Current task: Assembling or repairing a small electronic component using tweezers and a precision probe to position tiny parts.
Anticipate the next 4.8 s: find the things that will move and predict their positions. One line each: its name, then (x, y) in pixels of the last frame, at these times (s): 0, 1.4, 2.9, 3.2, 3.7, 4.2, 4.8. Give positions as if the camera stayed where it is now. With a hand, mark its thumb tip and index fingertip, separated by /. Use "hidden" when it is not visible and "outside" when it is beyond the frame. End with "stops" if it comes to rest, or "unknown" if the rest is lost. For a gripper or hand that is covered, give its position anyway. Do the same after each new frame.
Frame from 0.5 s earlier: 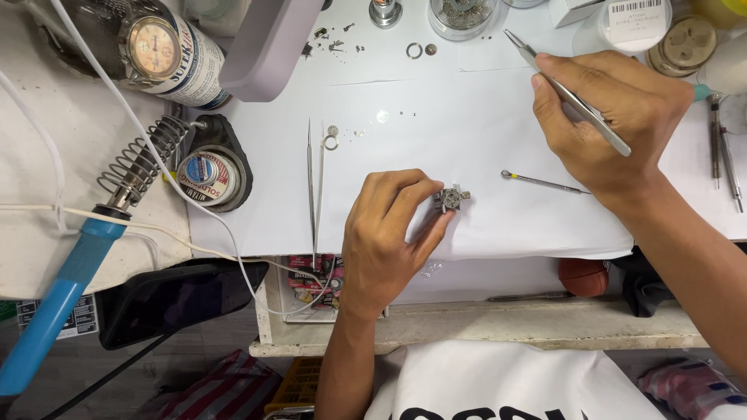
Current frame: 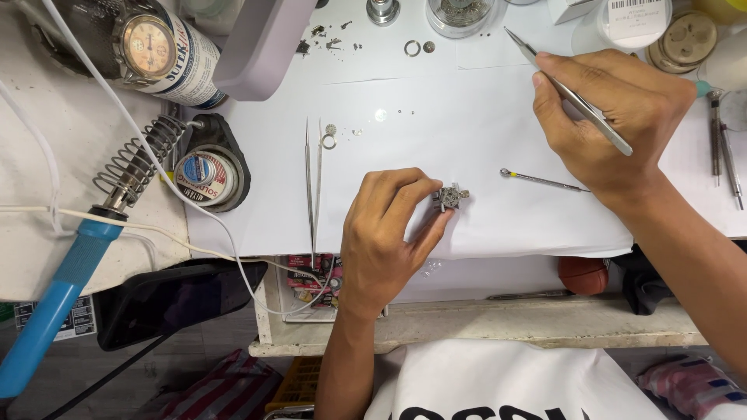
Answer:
steel tweezers: (568, 92) (557, 71) (577, 142) (531, 262) (522, 269) (525, 268) (549, 257)
right hand: (543, 64)/(542, 58) (530, 51)/(531, 39) (549, 121)/(544, 115) (519, 242)/(510, 245) (512, 246)/(499, 252) (508, 245)/(503, 251) (532, 240)/(535, 246)

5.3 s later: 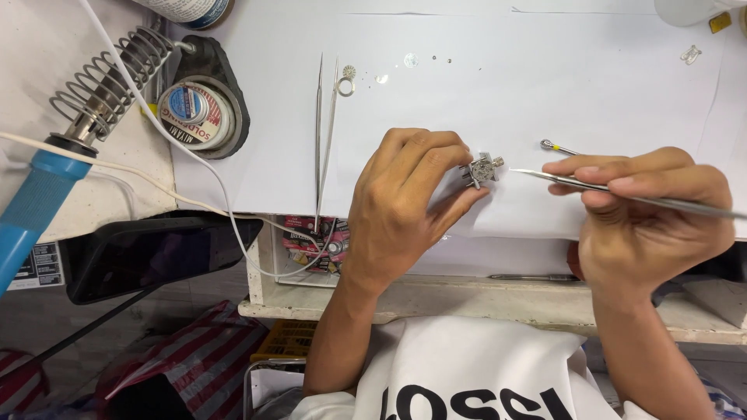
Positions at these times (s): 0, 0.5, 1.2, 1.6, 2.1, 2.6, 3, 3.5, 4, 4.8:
steel tweezers: (636, 197) (618, 221) (619, 221) (617, 221) (618, 220) (618, 221) (619, 220) (617, 219) (619, 217) outside
watch movement in small metal holder: (482, 170) (483, 168) (483, 167) (482, 167) (482, 167) (483, 168) (483, 167) (482, 166) (481, 167) (492, 196)
left hand: (492, 178)/(464, 161) (489, 173)/(464, 159) (490, 172)/(465, 159) (488, 172)/(467, 156) (488, 173)/(466, 157) (488, 172)/(467, 156) (489, 172)/(467, 156) (487, 172)/(465, 157) (485, 173)/(463, 157) (501, 225)/(477, 222)
right hand: (589, 178)/(615, 190) (559, 184)/(584, 200) (556, 179)/(581, 199) (553, 177)/(576, 201) (551, 178)/(574, 199) (551, 179)/(575, 198) (553, 179)/(579, 198) (551, 176)/(574, 199) (557, 178)/(585, 196) outside

